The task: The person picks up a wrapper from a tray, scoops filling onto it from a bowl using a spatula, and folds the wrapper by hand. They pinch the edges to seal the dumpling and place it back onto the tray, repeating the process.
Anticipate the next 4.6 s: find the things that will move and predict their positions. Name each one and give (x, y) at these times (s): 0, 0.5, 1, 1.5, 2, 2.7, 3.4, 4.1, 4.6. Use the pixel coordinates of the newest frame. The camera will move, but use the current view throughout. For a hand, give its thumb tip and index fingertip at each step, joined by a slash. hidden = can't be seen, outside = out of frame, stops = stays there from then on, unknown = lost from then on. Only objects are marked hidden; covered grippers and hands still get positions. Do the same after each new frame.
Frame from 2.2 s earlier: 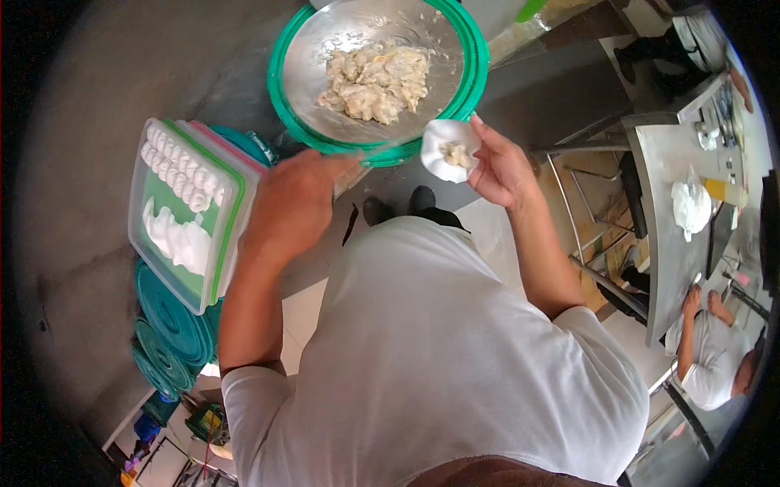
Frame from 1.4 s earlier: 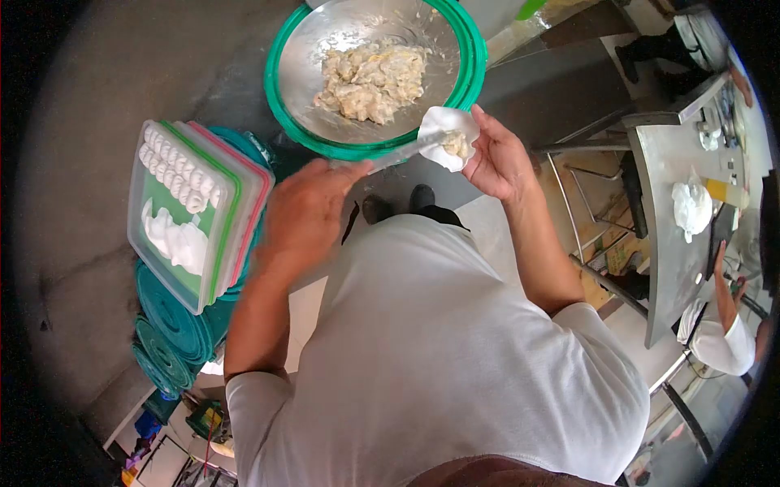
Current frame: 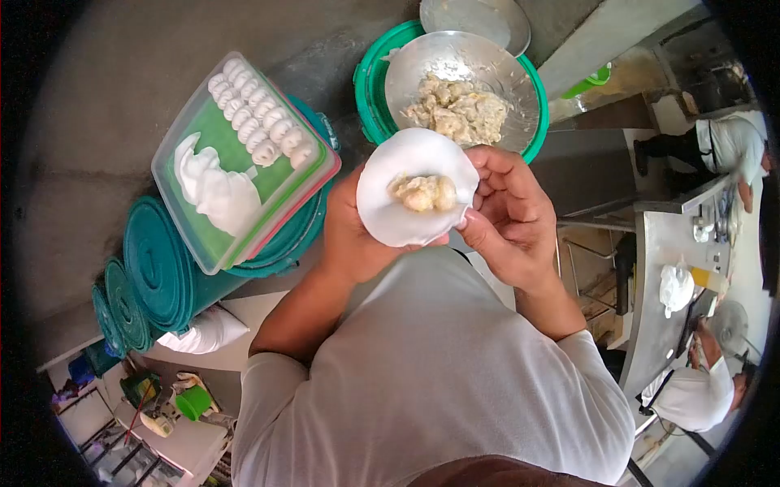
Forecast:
white dumpling wrapper: (417, 189) (310, 216) (267, 247) (306, 243) (424, 199) (413, 184) (350, 177) (351, 185) (318, 163)
left hand: (433, 222)/(422, 160) (343, 229)/(324, 186) (294, 254)/(276, 210) (336, 250)/(315, 215) (450, 219)/(440, 176) (418, 199)/(413, 161) (345, 182)/(342, 161) (332, 168)/(325, 157) (298, 164)/(319, 139)
right hand: (455, 221)/(465, 154) (366, 219)/(361, 195) (306, 239)/(295, 223) (342, 231)/(332, 214) (457, 193)/(456, 178) (434, 185)/(435, 168) (364, 180)/(364, 164) (360, 177)/(360, 161) (341, 180)/(332, 151)

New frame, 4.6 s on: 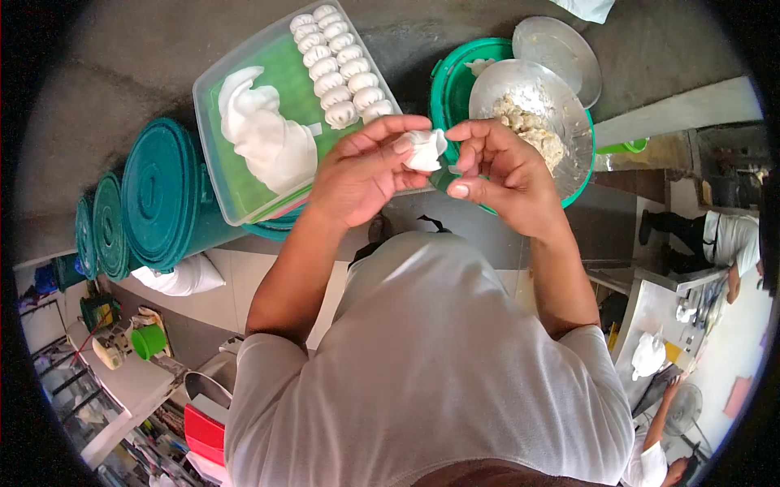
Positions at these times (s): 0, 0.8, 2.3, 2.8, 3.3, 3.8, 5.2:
flat metal spatula: (487, 172) (487, 172) (487, 172) hidden hidden hidden (520, 176)
white dumpling wrapper: (423, 150) (286, 123) hidden hidden hidden hidden hidden
white dumpling wrapper: hidden hidden hidden (236, 116) (235, 127) (225, 131) (573, 232)
left hand: (405, 143)/(429, 126) (291, 133)/(279, 106) (249, 121)/(231, 109) (189, 175)/(185, 172) (186, 161)/(184, 155) (189, 161)/(183, 151) (508, 183)/(515, 170)
right hand: (453, 178)/(451, 145) (375, 111)/(401, 74) (339, 102)/(324, 65) (226, 84)/(245, 75) (231, 123)/(225, 124) (244, 127)/(232, 128) (594, 220)/(578, 218)

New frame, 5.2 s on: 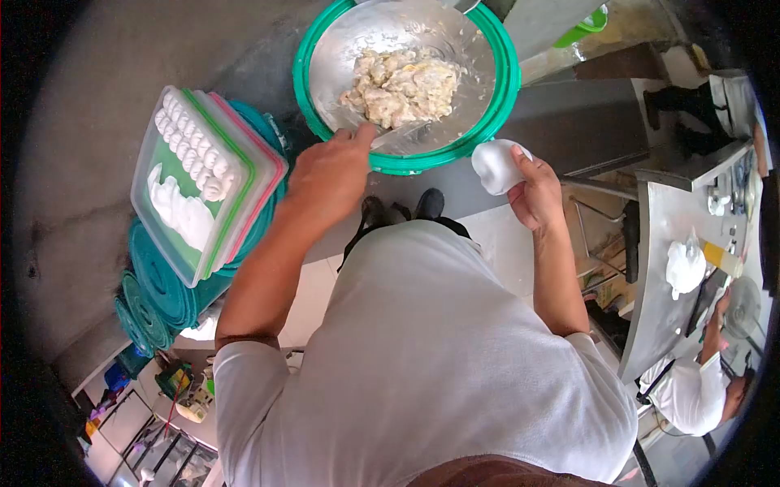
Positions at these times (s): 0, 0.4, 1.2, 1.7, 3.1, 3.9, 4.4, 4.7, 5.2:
flat metal spatula: (392, 134) (382, 129) (433, 146) (445, 149) (427, 157) (428, 145) (424, 138) (379, 134) (365, 137)
white dumpling wrapper: (498, 166) (481, 159) (474, 145) (479, 142) (478, 139) (466, 122) (458, 131) (453, 131) (384, 134)
left hand: (355, 159)/(363, 139) (365, 150)/(386, 128) (390, 177)/(414, 157) (405, 183)/(419, 162) (372, 179)/(397, 155) (366, 164)/(390, 141) (365, 158)/(384, 139) (356, 143)/(357, 127) (347, 149)/(358, 121)
right hand: (518, 141)/(498, 146) (510, 134)/(485, 137) (500, 116)/(478, 120) (502, 120)/(481, 117) (511, 108)/(474, 108) (498, 90)/(458, 95) (476, 96)/(447, 104) (474, 101)/(444, 101) (399, 171)/(394, 111)

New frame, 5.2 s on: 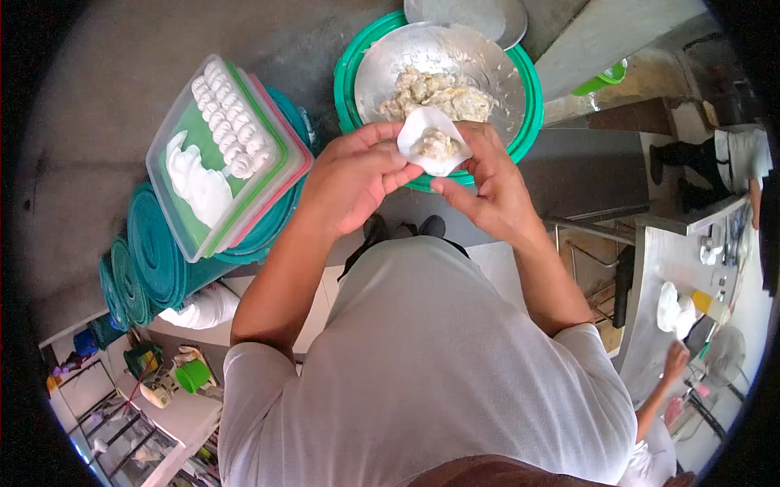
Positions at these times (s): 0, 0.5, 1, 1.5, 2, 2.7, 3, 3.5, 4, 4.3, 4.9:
flat metal spatula: (400, 146) (391, 144) (382, 143) stops
white dumpling wrapper: (433, 141) (309, 203) (242, 216) (266, 235) (281, 233) (268, 226) (271, 222) (273, 215) (270, 206) (276, 203) (277, 223)
left hand: (401, 147)/(410, 125) (326, 227)/(314, 160) (246, 243)/(224, 196) (290, 259)/(255, 211) (302, 257)/(270, 217) (273, 252)/(244, 204) (271, 245)/(245, 200) (265, 232)/(242, 204) (252, 216)/(241, 197) (252, 210)/(241, 193) (246, 222)/(242, 208)
right hand: (440, 177)/(447, 122) (326, 234)/(332, 142) (261, 225)/(249, 203) (284, 236)/(269, 220) (310, 240)/(291, 229) (272, 231)/(255, 215) (272, 227)/(260, 216) (269, 223)/(264, 206) (269, 217)/(265, 199) (265, 212)/(266, 194) (276, 223)/(266, 209)

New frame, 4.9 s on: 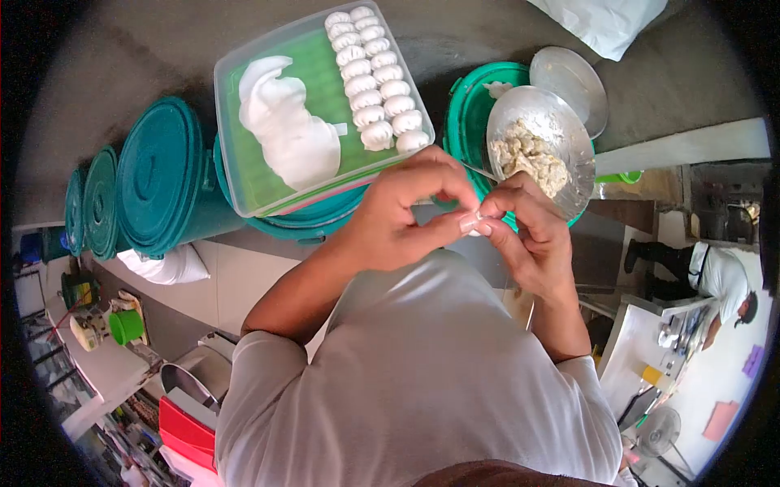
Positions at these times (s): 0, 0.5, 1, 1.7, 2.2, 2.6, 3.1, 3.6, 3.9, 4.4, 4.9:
white dumpling wrapper: (473, 224) (432, 180) (412, 171) (323, 148) (377, 149) stops
stack of white dumpling wrappers: (289, 127) (289, 127) (289, 127) (289, 127) (289, 127) (289, 127) (289, 127) (289, 127) (289, 127) (276, 107) (285, 123)
left hand: (463, 212)/(469, 196) (426, 173)/(441, 149) (405, 182)/(413, 147) (317, 157)/(311, 129) (377, 161)/(375, 135) (372, 165)/(358, 129) (353, 156)/(342, 111) (204, 124)/(201, 112) (200, 121)/(200, 107) (248, 96)/(250, 75) (238, 91)/(240, 69)
right hand: (481, 224)/(483, 208) (464, 187)/(471, 165) (437, 156)/(442, 164) (382, 133)/(343, 79) (389, 119)/(363, 74) (397, 126)/(373, 75) (398, 94)/(387, 63) (269, 50)/(303, 62) (264, 57)/(282, 50) (265, 19)/(266, 10) (260, 62)/(287, 54)

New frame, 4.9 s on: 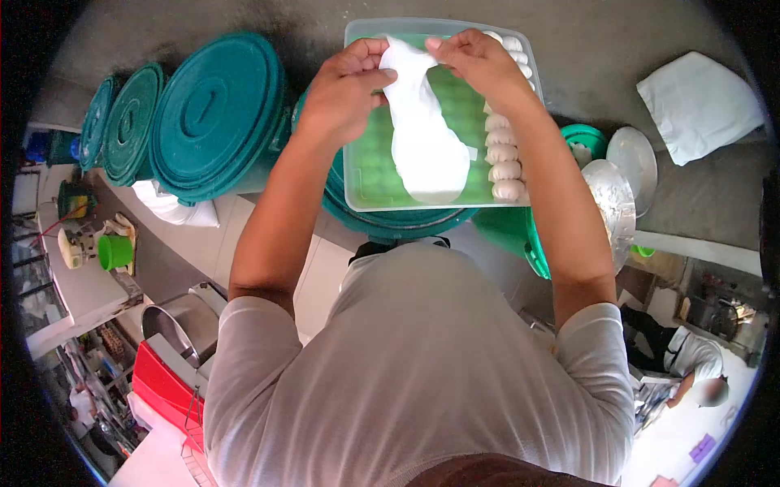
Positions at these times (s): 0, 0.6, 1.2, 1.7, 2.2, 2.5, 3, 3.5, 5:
stack of white dumpling wrappers: (423, 125) (431, 102) (408, 121) (390, 161) (391, 164) (379, 154) (312, 169) (362, 163) (383, 150)
white dumpling wrapper: hidden hidden hidden hidden hidden (422, 74) (428, 92) (412, 74) (412, 74)
left hand: (392, 71)/(398, 47) (428, 129)/(425, 102) (400, 139)/(401, 109) (403, 160)/(404, 121) (404, 162)/(405, 124) (367, 178)/(369, 140) (309, 177)/(308, 123) (378, 164)/(380, 117) (384, 156)/(402, 113)
right hand: (425, 51)/(442, 52) (468, 5)/(471, 4) (455, 32)/(459, 35) (403, 122)/(413, 112) (411, 114)/(406, 106) (442, 50)/(437, 47) (404, 75)/(400, 68) (383, 133)/(399, 119) (407, 118)/(405, 109)

